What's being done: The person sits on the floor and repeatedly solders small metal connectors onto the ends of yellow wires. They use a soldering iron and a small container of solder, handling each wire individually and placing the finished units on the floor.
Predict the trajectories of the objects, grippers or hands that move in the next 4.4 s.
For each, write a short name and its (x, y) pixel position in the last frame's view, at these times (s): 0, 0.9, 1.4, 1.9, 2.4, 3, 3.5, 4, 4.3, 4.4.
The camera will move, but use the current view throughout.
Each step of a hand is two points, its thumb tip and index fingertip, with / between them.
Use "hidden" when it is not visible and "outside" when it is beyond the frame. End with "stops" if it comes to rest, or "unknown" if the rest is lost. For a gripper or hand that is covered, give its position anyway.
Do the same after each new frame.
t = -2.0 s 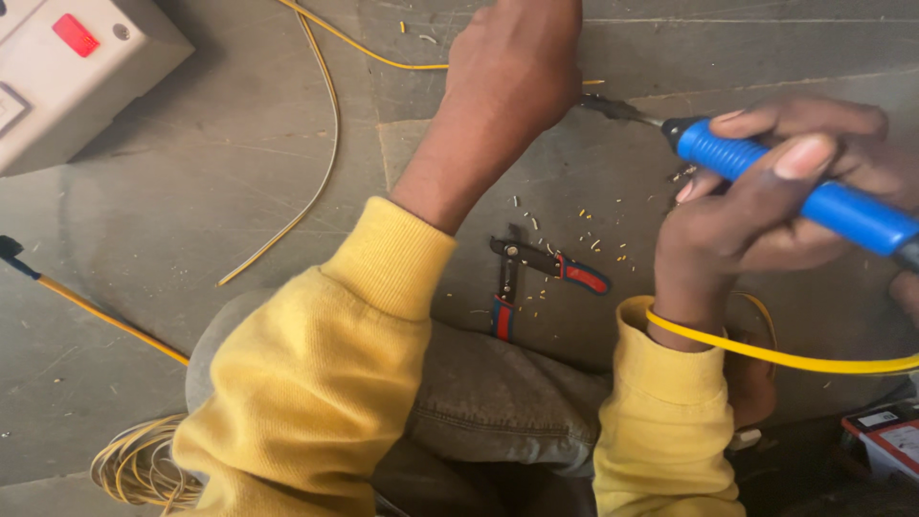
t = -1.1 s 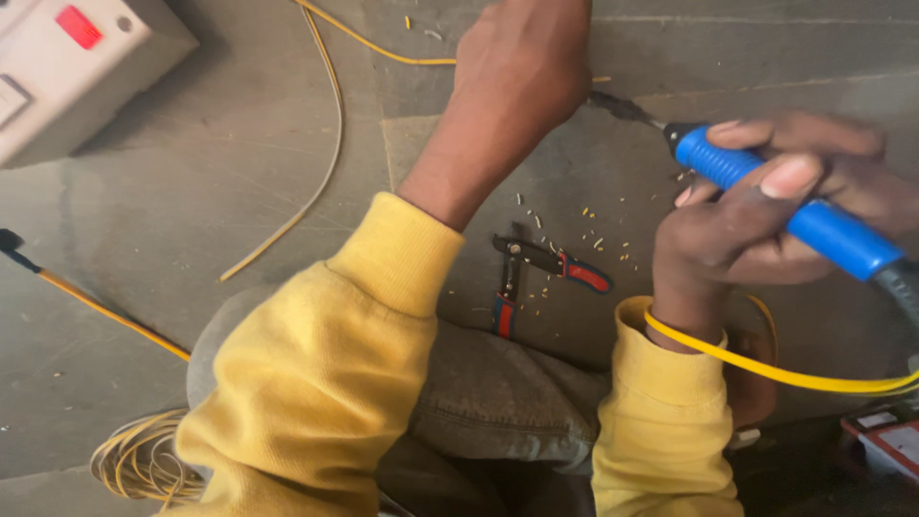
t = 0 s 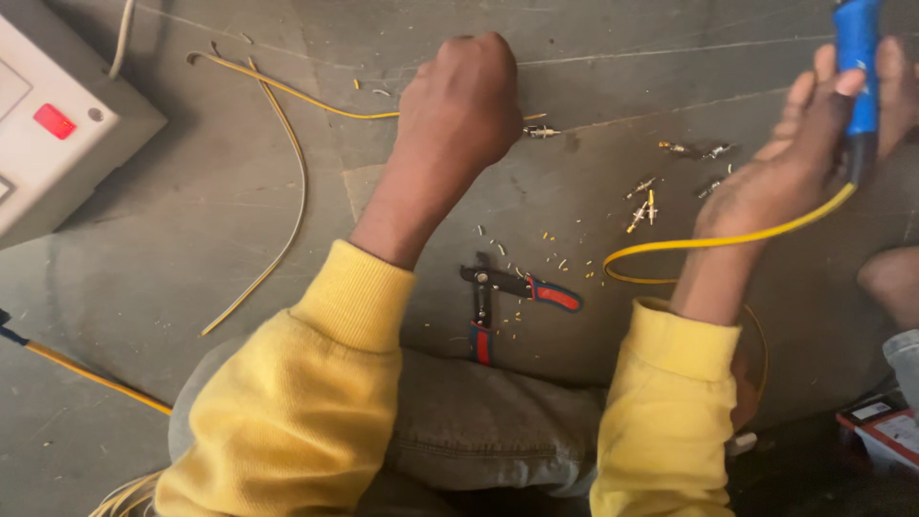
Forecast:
blue soldering iron: (857, 40) (833, 37) (756, 94) (637, 92) (634, 98) (641, 91) (724, 175) (670, 218) (650, 209) (650, 208)
short yellow wire: (388, 115) (385, 118) (387, 117) (392, 106) (398, 103) (407, 103) stops
small metal connector: (541, 132) (541, 132) (541, 132) (529, 130) (523, 133) (525, 128) (531, 142) (526, 143) stops
left hand: (490, 90)/(488, 72) (484, 97)/(482, 80) (491, 108)/(487, 81) (505, 109)/(500, 94) (492, 120)/(489, 122) (493, 113)/(494, 113) (487, 117)/(493, 115) (486, 121)/(490, 110) stops
right hand: (852, 90)/(892, 54) (839, 85)/(869, 50) (661, 145)/(685, 115) (547, 144)/(540, 126) (543, 143)/(547, 133) (549, 138)/(555, 126) (778, 235)/(765, 176) (757, 253)/(718, 226) (731, 254)/(716, 209) (730, 252)/(713, 207)

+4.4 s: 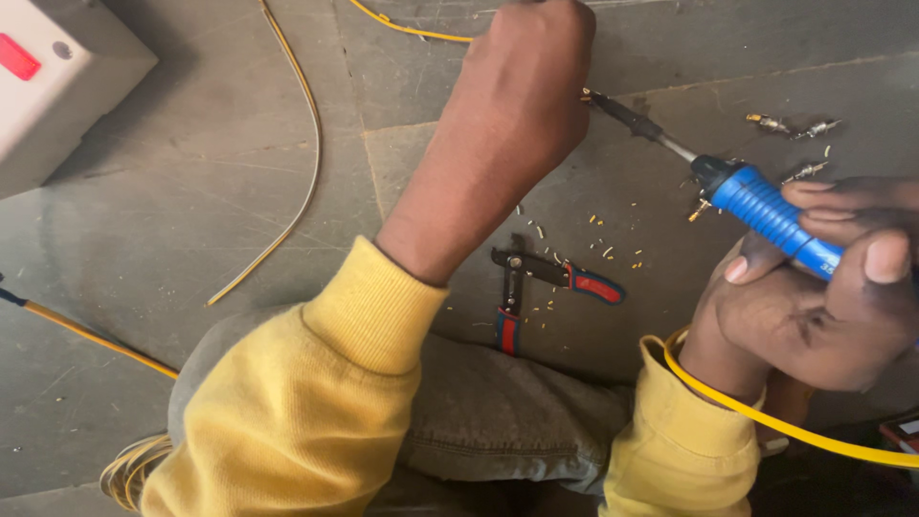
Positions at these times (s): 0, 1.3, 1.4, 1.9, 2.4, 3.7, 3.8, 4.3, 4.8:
blue soldering iron: (764, 210) (707, 230) (720, 229) (702, 233) (709, 230) (787, 199) (786, 198) (801, 201) (801, 207)
small metal connector: (589, 95) (604, 104) (604, 102) (608, 105) (609, 102) (599, 97) (601, 97) (609, 99) (610, 103)
left hand: (550, 74)/(559, 52) (562, 77)/(578, 48) (564, 78)/(578, 54) (565, 79)/(574, 58) (570, 75)/(577, 45) (564, 69)/(576, 45) (565, 73)/(576, 50) (565, 69)/(573, 48) (567, 72)/(573, 59)
right hand: (875, 285)/(862, 221) (795, 279)/(752, 248) (795, 262)/(758, 238) (735, 291)/(723, 251) (752, 270)/(722, 226) outside/(883, 204) outside/(871, 204) outside/(900, 215) outside/(883, 223)

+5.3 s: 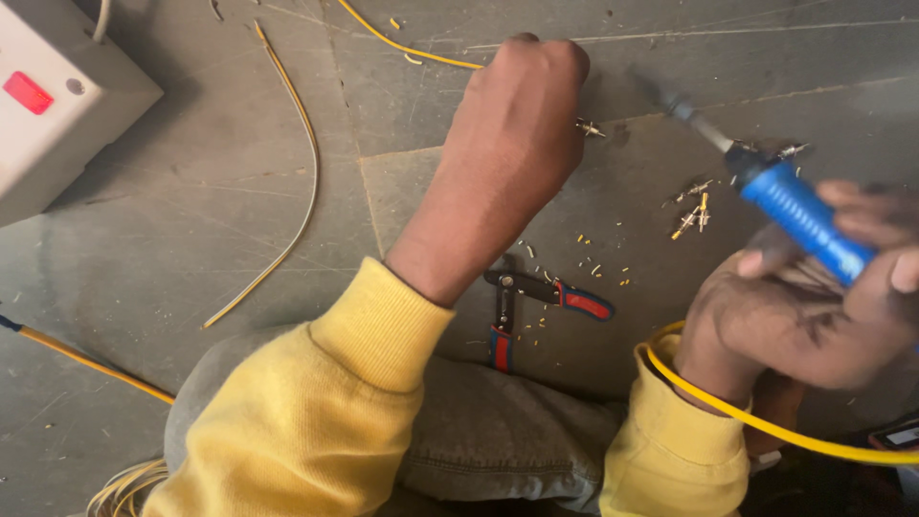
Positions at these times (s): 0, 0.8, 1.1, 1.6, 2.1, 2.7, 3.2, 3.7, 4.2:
blue soldering iron: (793, 205) (688, 40) stops
short yellow wire: (459, 63) (467, 0) (647, 83) (671, 85) (524, 1) (564, 126) (544, 181) outside hidden
small metal connector: (590, 129) (628, 84) (689, 92) (705, 100) (775, 102) outside outside hidden hidden
left hand: (547, 107)/(552, 95) (576, 63)/(578, 60) (630, 77)/(633, 67) (666, 73)/(664, 57) (658, 92)/(690, 51) outside outside/(585, 3) outside outside
right hand: (912, 255)/(859, 208) (678, 118)/(702, 94) (666, 114)/(707, 87) (686, 104)/(708, 102) (763, 109)/(774, 91) (576, 167)/(551, 195) (569, 220)/(556, 228) outside outside

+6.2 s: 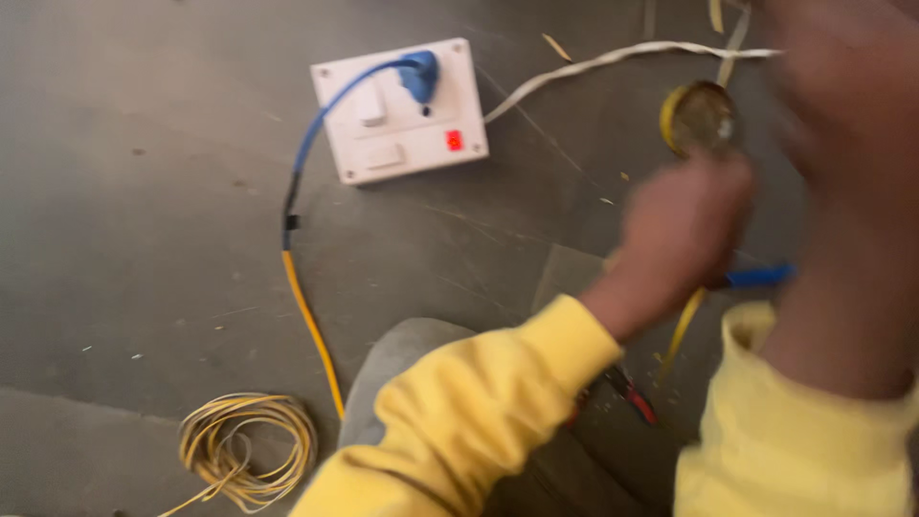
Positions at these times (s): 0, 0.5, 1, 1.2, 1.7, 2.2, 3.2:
short yellow wire: hidden (838, 229) (706, 292) (697, 298) (718, 313) (692, 332) (759, 272)
small metal connector: (778, 365) (778, 365) (778, 365) (772, 365) (762, 365) (837, 346) (754, 279)
left hand: (734, 200)/(728, 197) (747, 135)/(736, 128) (771, 203)/(765, 193) (778, 252)/(771, 241) (788, 269)/(780, 269) (778, 270)/(783, 263) (753, 259)/(756, 262)
right hand: (686, 9)/outside (638, 348)/(654, 327) (741, 378)/(750, 379) (870, 360)/(874, 364) (778, 370)/(797, 372) (859, 353)/(875, 353) (777, 305)/(791, 301)

